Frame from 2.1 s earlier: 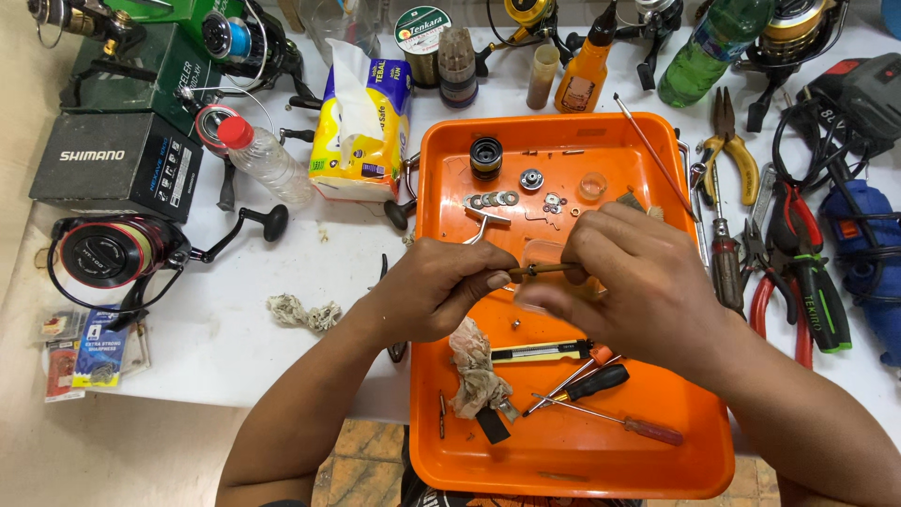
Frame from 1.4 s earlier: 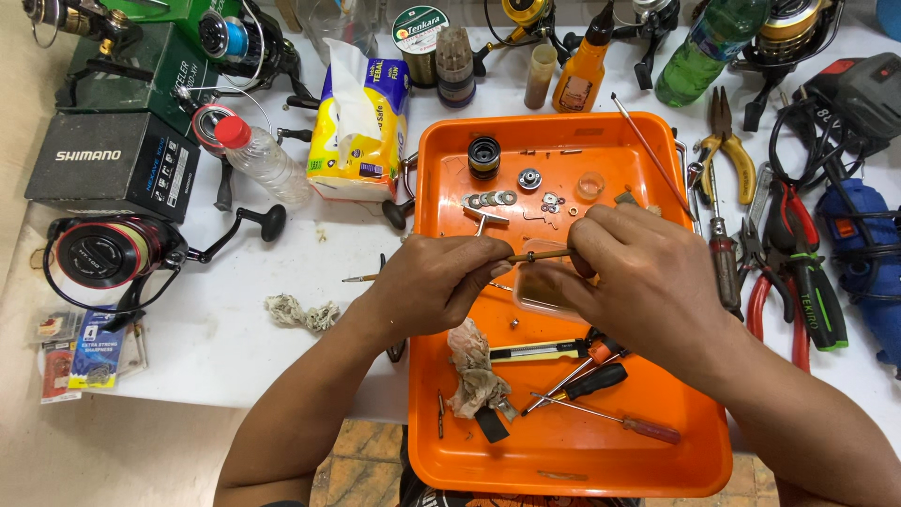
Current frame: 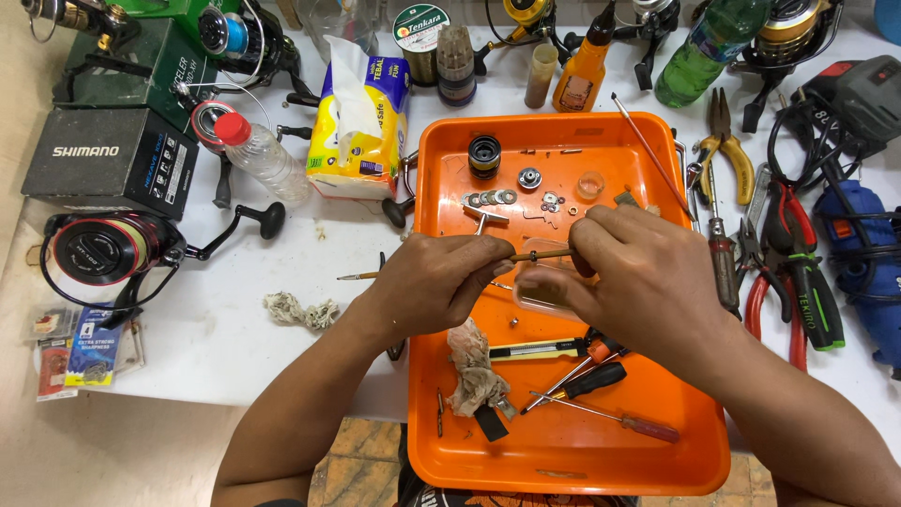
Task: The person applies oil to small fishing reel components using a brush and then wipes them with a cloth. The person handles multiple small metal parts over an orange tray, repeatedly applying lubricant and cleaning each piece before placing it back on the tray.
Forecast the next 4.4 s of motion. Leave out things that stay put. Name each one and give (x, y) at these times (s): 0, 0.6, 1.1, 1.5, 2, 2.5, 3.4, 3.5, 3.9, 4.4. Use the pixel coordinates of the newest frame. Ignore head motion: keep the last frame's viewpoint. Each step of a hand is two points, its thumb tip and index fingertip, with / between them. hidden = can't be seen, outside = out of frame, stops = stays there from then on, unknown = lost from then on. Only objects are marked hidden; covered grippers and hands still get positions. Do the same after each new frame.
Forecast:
right hand: (514, 281)/(598, 270) (526, 262)/(595, 261) (530, 259)/(595, 261) (520, 281)/(588, 257) (519, 273)/(590, 257) (519, 277)/(594, 260) (520, 285)/(594, 265) (523, 271)/(591, 263) (535, 257)/(595, 260) (524, 283)/(596, 265)

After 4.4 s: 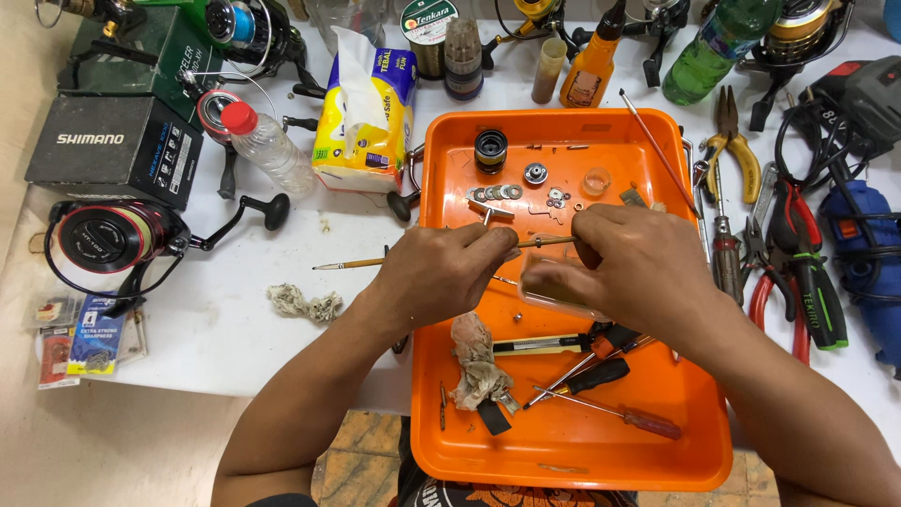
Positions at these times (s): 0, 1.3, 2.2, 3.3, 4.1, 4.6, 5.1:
thin wooden paintbrush: (462, 251) (474, 255) (476, 260) (456, 250) (455, 250) (471, 257) (450, 234)
small metal bearing: (538, 241) (534, 242) (521, 247) (507, 235) (505, 232) (521, 250) (498, 219)
left hand: (505, 249)/(503, 244) (505, 254)/(511, 248) (498, 257)/(509, 256) (488, 249)/(484, 246) (500, 252)/(488, 247) (508, 261)/(512, 255) (489, 237)/(490, 223)
right hand: (529, 277)/(602, 260) (540, 349)/(510, 194) (596, 381)/(505, 217) (608, 364)/(503, 234) (603, 356)/(496, 217) (602, 356)/(495, 220) (599, 347)/(502, 221)

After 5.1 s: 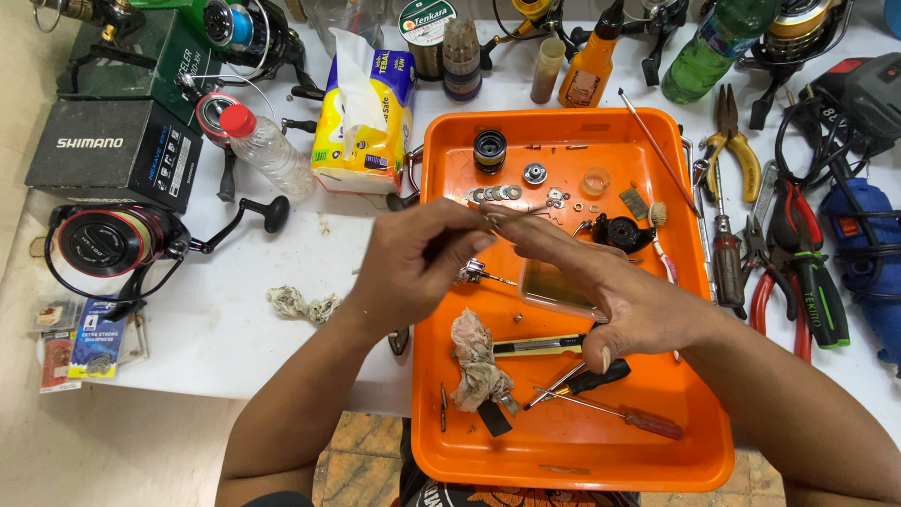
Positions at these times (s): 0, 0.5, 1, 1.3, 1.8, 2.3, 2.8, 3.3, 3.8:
thin wooden paintbrush: (448, 237) (471, 256) (446, 231) (472, 259) (449, 233) (454, 242) (446, 236) (470, 248) (463, 243)
small metal bearing: (496, 221) (492, 212) (489, 203) hidden hidden hidden hidden (516, 229) hidden
left hand: (487, 239)/(488, 225) (505, 249)/(522, 243) (482, 231)/(489, 219) (508, 252)/(521, 246) (486, 226)/(496, 219) (494, 239)/(494, 236) (476, 223)/(495, 219) (499, 244)/(504, 236) (491, 234)/(507, 225)
right hand: (597, 351)/(500, 223) (678, 303)/(546, 168) (684, 295)/(544, 168) (685, 286)/(548, 168) (692, 278)/(547, 166) (689, 276)/(548, 168) (695, 272)/(549, 164) (685, 265)/(547, 165) (689, 266)/(545, 166)

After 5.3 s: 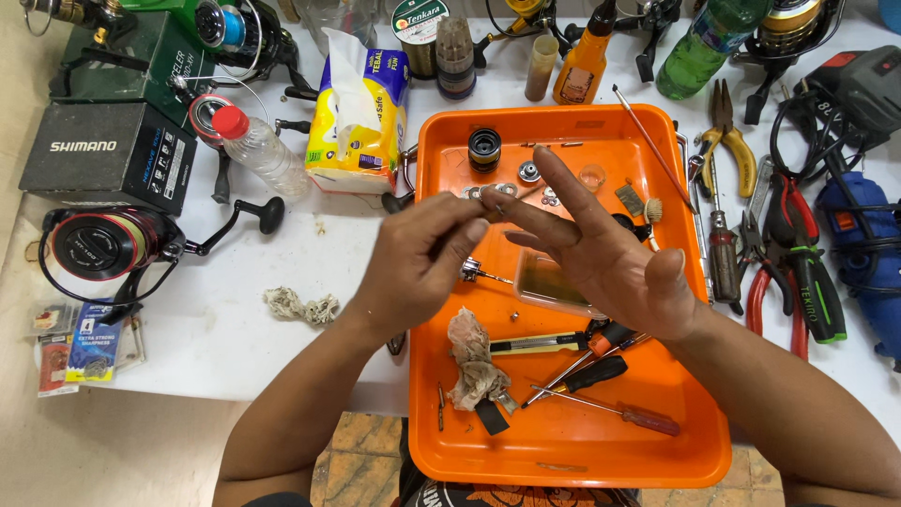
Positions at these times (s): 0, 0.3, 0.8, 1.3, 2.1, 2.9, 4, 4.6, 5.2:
thin wooden paintbrush: (448, 237) (460, 243) (447, 236) (459, 240) (452, 239) (463, 247) (435, 257) stops
small metal bearing: hidden (504, 220) (506, 215) (507, 211) hidden (511, 220) (529, 248) stops
left hand: (482, 227)/(493, 214) (494, 238)/(494, 229) (483, 229)/(476, 227) (484, 229)/(499, 215) (486, 232)/(487, 225) (497, 244)/(481, 247) (501, 253)/(504, 243) (500, 256)/(514, 242) (498, 253)/(514, 239)
right hand: (673, 254)/(538, 160) (671, 257)/(536, 160) (676, 253)/(539, 158) (672, 244)/(542, 153) (670, 241)/(541, 151) (671, 235)/(538, 151) (534, 251)/(574, 245) (543, 250)/(576, 252) (537, 246)/(578, 255)

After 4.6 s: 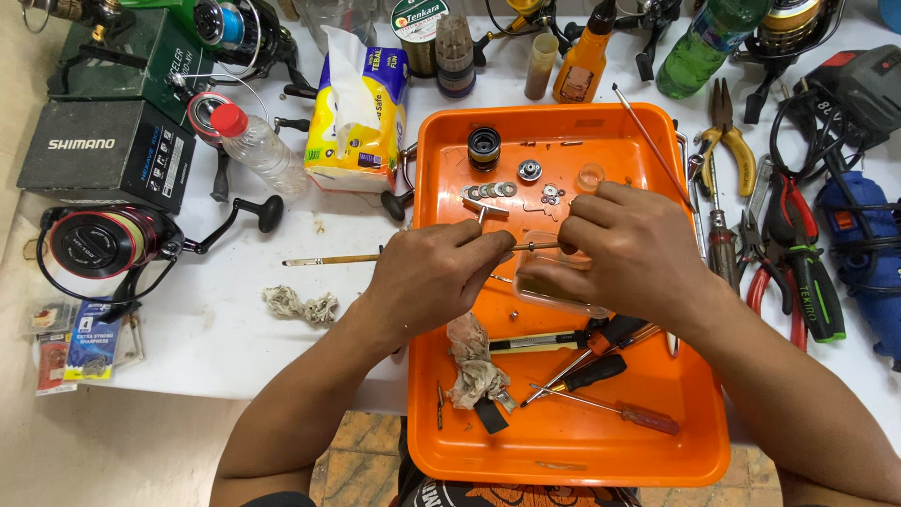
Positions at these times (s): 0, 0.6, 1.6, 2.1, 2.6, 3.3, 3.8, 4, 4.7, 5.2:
small metal bearing: (531, 245) (529, 244) (532, 249) (530, 238) (519, 223) hidden hidden hidden hidden hidden
left hand: (500, 253)/(514, 239) (498, 251)/(514, 236) (499, 252)/(513, 240) (501, 244)/(498, 238) (495, 234)/(490, 225) (495, 237)/(493, 227) (496, 236)/(495, 224) (490, 229)/(491, 215) (481, 225)/(483, 217) (488, 233)/(492, 226)
right hand: (543, 248)/(576, 250) (537, 243)/(578, 253) (533, 257)/(578, 260) (514, 269)/(520, 197) (515, 280)/(511, 265) (533, 267)/(505, 228) (538, 258)/(514, 218) (540, 262)/(506, 223) (527, 273)/(491, 230) (528, 273)/(497, 230)

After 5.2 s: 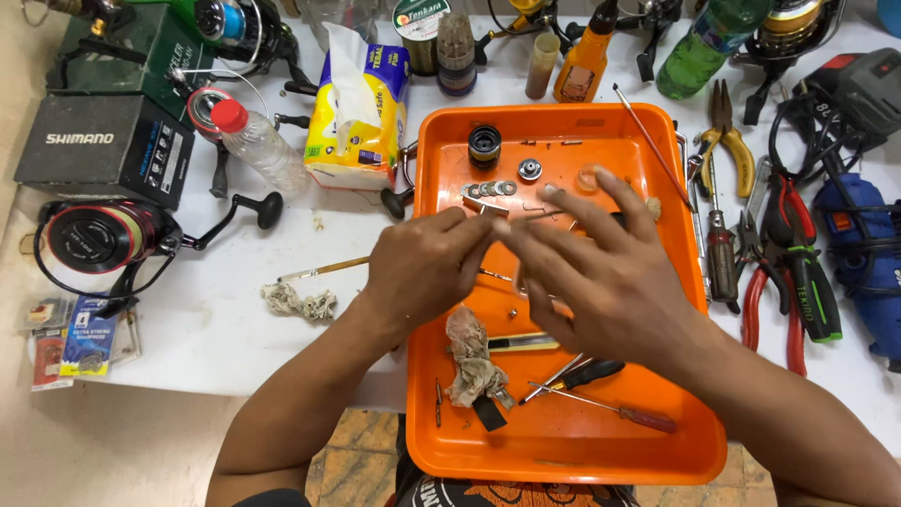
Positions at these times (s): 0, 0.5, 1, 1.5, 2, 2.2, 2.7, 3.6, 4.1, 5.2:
thin wooden paintbrush: (427, 246) (428, 232) (440, 248) (459, 255) (474, 262) (463, 254) (478, 262) (422, 228) (425, 233) (346, 215)
small metal bearing: hidden (489, 199) (495, 207) (502, 216) (519, 232) (507, 220) (523, 234) (477, 188) (487, 194) (404, 153)
crumpled stained cloth: (473, 359) (473, 359) (473, 359) (473, 359) (473, 359) (473, 359) (473, 359) (464, 384) (470, 395) (461, 375)
left hand: (488, 231)/(492, 225) (466, 215)/(483, 215) (469, 228)/(489, 251) (473, 229)/(495, 251) (491, 244)/(507, 260) (480, 232)/(497, 250) (494, 245)/(508, 259) (448, 201)/(467, 211) (461, 211)/(468, 213) (391, 171)/(394, 181)
right hand: (528, 272)/(498, 228) (529, 270)/(526, 249) (548, 304)/(503, 248) (608, 246)/(561, 160) (621, 239)/(553, 150) (642, 201)/(565, 151) (649, 197)/(556, 153) (471, 361)/(454, 343) (463, 380)/(476, 366) (557, 312)/(563, 217)

